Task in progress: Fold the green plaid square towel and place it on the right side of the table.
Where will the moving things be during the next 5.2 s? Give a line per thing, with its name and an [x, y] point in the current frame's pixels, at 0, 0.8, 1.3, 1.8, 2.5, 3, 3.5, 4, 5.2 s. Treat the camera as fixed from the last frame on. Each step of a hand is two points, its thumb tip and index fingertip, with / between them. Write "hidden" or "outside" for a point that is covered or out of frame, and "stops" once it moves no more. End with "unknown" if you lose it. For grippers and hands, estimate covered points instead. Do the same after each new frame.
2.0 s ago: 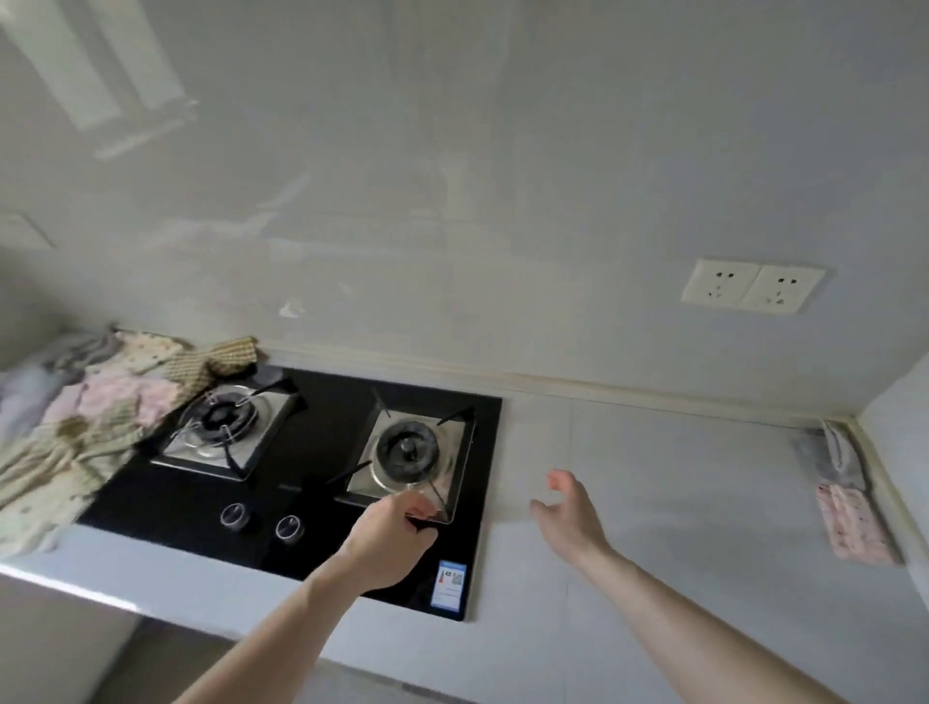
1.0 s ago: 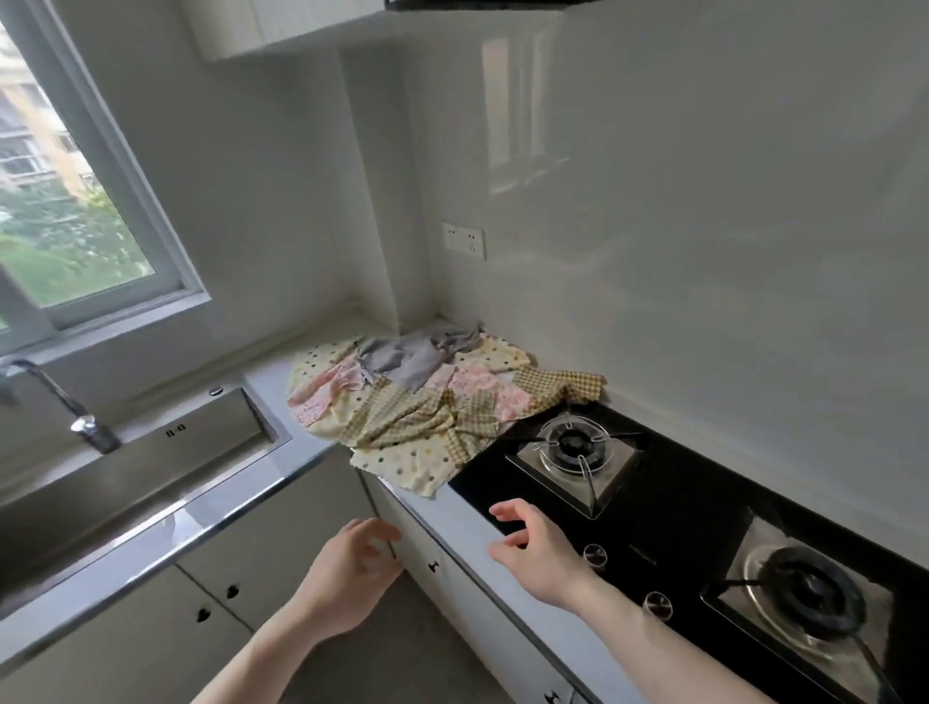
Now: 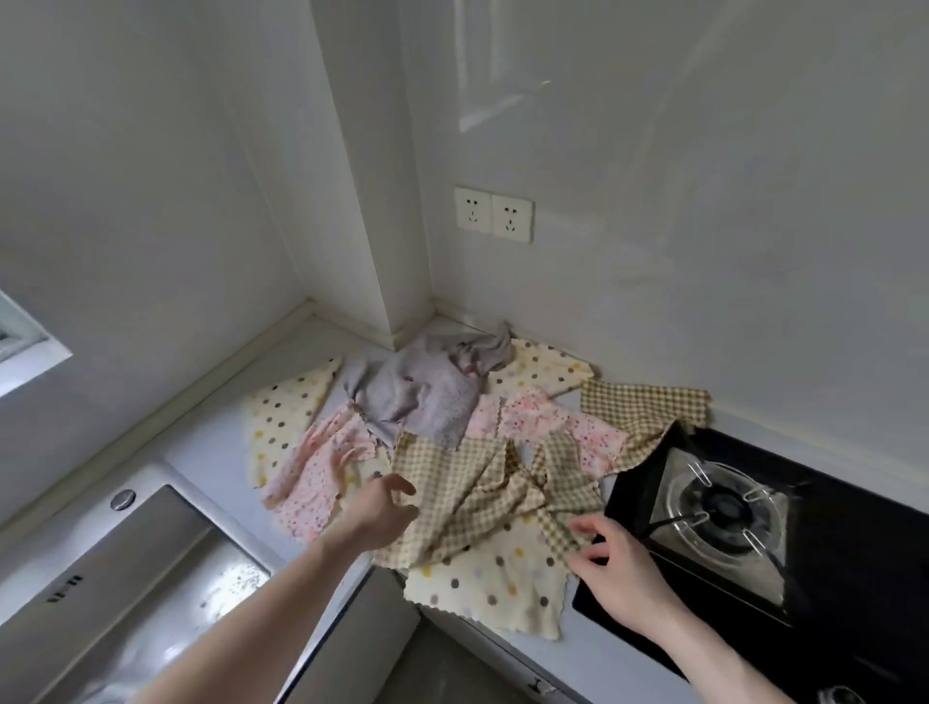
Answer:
green plaid square towel: [447, 498] [433, 504] [426, 538] outside outside outside [595, 632] [602, 686] [598, 604]
left hand: [416, 508]/[415, 492] [410, 445]/[409, 446] [442, 473]/[440, 480] [507, 669]/[519, 661] outside [527, 614]/[552, 631] [536, 583]/[541, 585] [538, 674]/[517, 675] [548, 579]/[547, 566]
right hand: [562, 551]/[561, 526] [507, 531]/[505, 513] [502, 560]/[508, 523] [516, 703]/[572, 627] outside outside [728, 686]/[733, 698] outside [668, 630]/[685, 612]

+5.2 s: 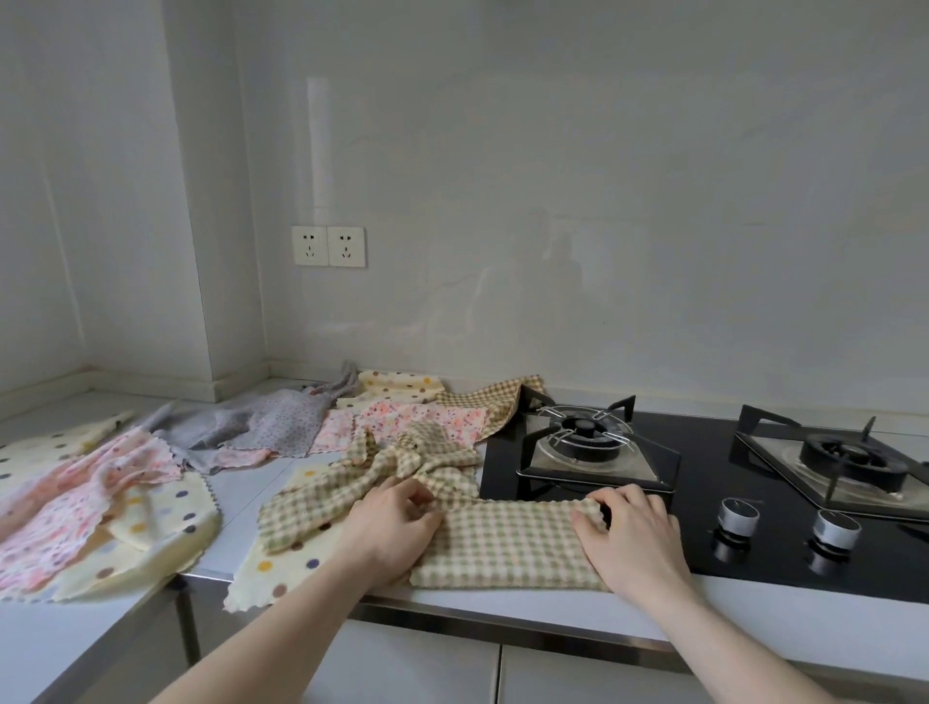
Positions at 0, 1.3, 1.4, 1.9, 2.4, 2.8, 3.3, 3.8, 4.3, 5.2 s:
green plaid square towel: [505, 544] [496, 534] [489, 534] [471, 551] [471, 536] [469, 535] [471, 523] [463, 526] [462, 530] [467, 506]
left hand: [440, 505]/[436, 501] [414, 487]/[419, 515] [412, 488]/[415, 516] [406, 480]/[415, 516] [434, 505]/[424, 507] [438, 508]/[424, 503] [435, 495]/[432, 491] [422, 512]/[426, 522] [444, 510]/[422, 533] [435, 497]/[423, 502]
right hand: [577, 505]/[586, 496] [532, 451]/[539, 467] [518, 453]/[525, 465] [436, 486]/[445, 495] [487, 494]/[497, 480] [497, 518]/[491, 493] [510, 510]/[505, 495] [504, 527]/[507, 533] [489, 514]/[518, 544] [492, 512]/[504, 511]

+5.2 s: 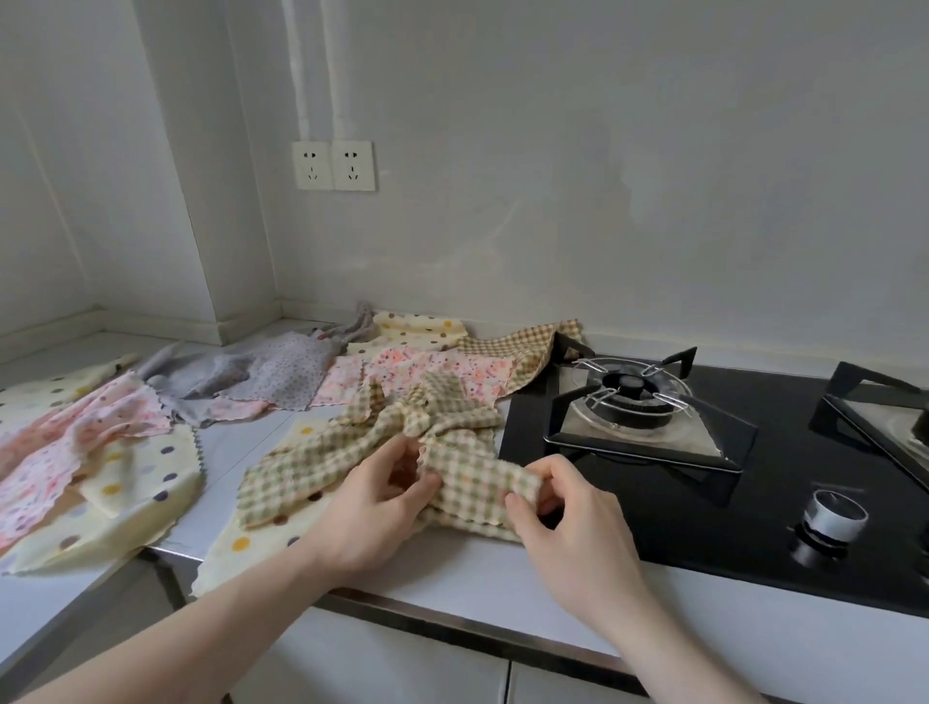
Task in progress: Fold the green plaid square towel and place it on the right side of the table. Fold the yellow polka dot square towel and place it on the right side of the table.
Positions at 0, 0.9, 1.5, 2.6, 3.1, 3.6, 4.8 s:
green plaid square towel: [476, 488] outside hidden hidden outside outside outside
left hand: [438, 475]/[423, 480] [688, 237]/[651, 250] unknown
right hand: [507, 497]/[522, 497] [896, 276]/[873, 273] unknown

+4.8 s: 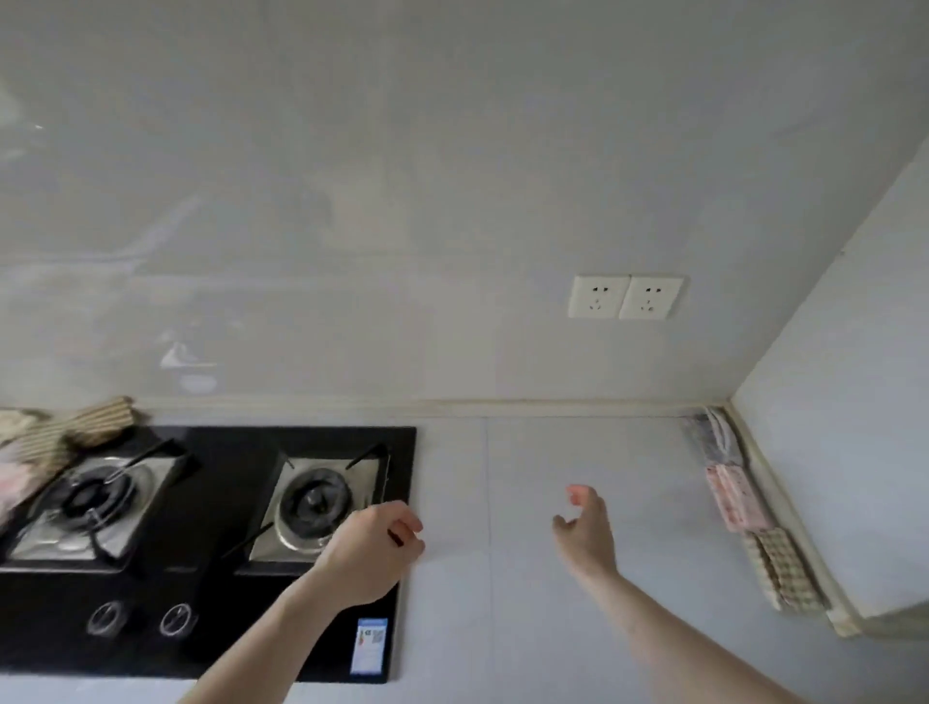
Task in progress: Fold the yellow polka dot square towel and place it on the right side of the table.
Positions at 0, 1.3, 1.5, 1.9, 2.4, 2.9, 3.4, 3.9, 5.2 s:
left hand: [416, 548]/[419, 542] outside outside outside outside outside outside outside outside
right hand: [559, 523]/[567, 495] outside outside outside outside outside outside outside outside

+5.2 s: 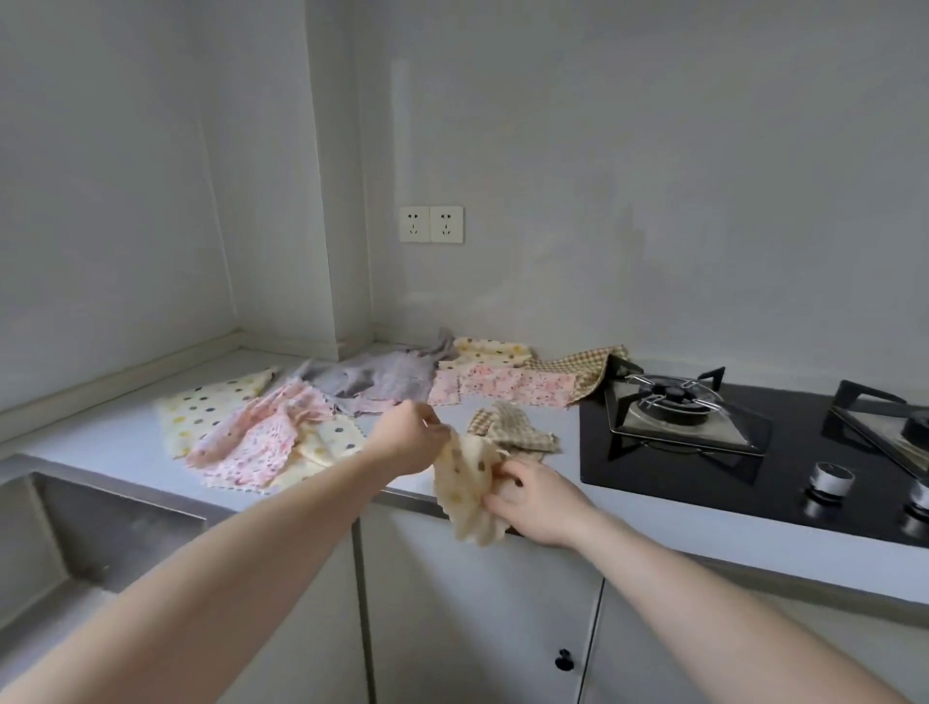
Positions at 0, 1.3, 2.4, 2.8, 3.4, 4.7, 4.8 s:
green plaid square towel: hidden outside outside [431, 687] [540, 538] [636, 497] [634, 502]
yellow polka dot square towel: [467, 486] hidden [469, 442] stops
left hand: [447, 427]/[438, 439] outside outside/[408, 698] [414, 613]/[457, 593] [494, 433]/[503, 426] [550, 480]/[538, 495] [547, 480]/[534, 495]
right hand: [481, 495]/[488, 476] outside outside [454, 687]/[452, 638] [647, 531]/[664, 554] [745, 497]/[747, 501] [736, 502]/[735, 507]

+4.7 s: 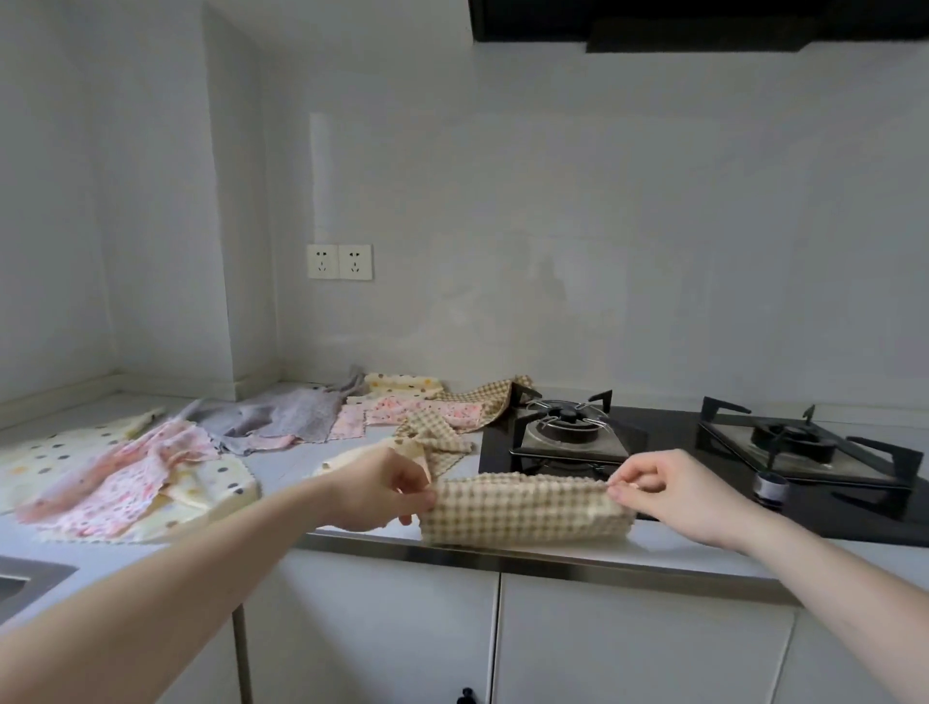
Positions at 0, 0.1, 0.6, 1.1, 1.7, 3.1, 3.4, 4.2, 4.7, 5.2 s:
green plaid square towel: [525, 509] [525, 514] [524, 501] [519, 507] [521, 500] [482, 502] [481, 501] [473, 482] stops
left hand: [433, 494]/[422, 510] [433, 495]/[421, 512] [449, 461]/[441, 480] [448, 472]/[449, 474] [448, 470]/[435, 463] [470, 487]/[448, 457] [466, 486]/[453, 446] [447, 463]/[453, 457] [442, 475]/[442, 483] [450, 475]/[436, 485]
right hand: [606, 491]/[608, 495] [602, 499]/[602, 503] [586, 469]/[586, 465] [590, 482]/[591, 480] [560, 455]/[566, 443] [494, 473]/[503, 471] [494, 491]/[500, 475] [505, 468]/[502, 462] [502, 490]/[488, 488] [490, 476]/[499, 475]

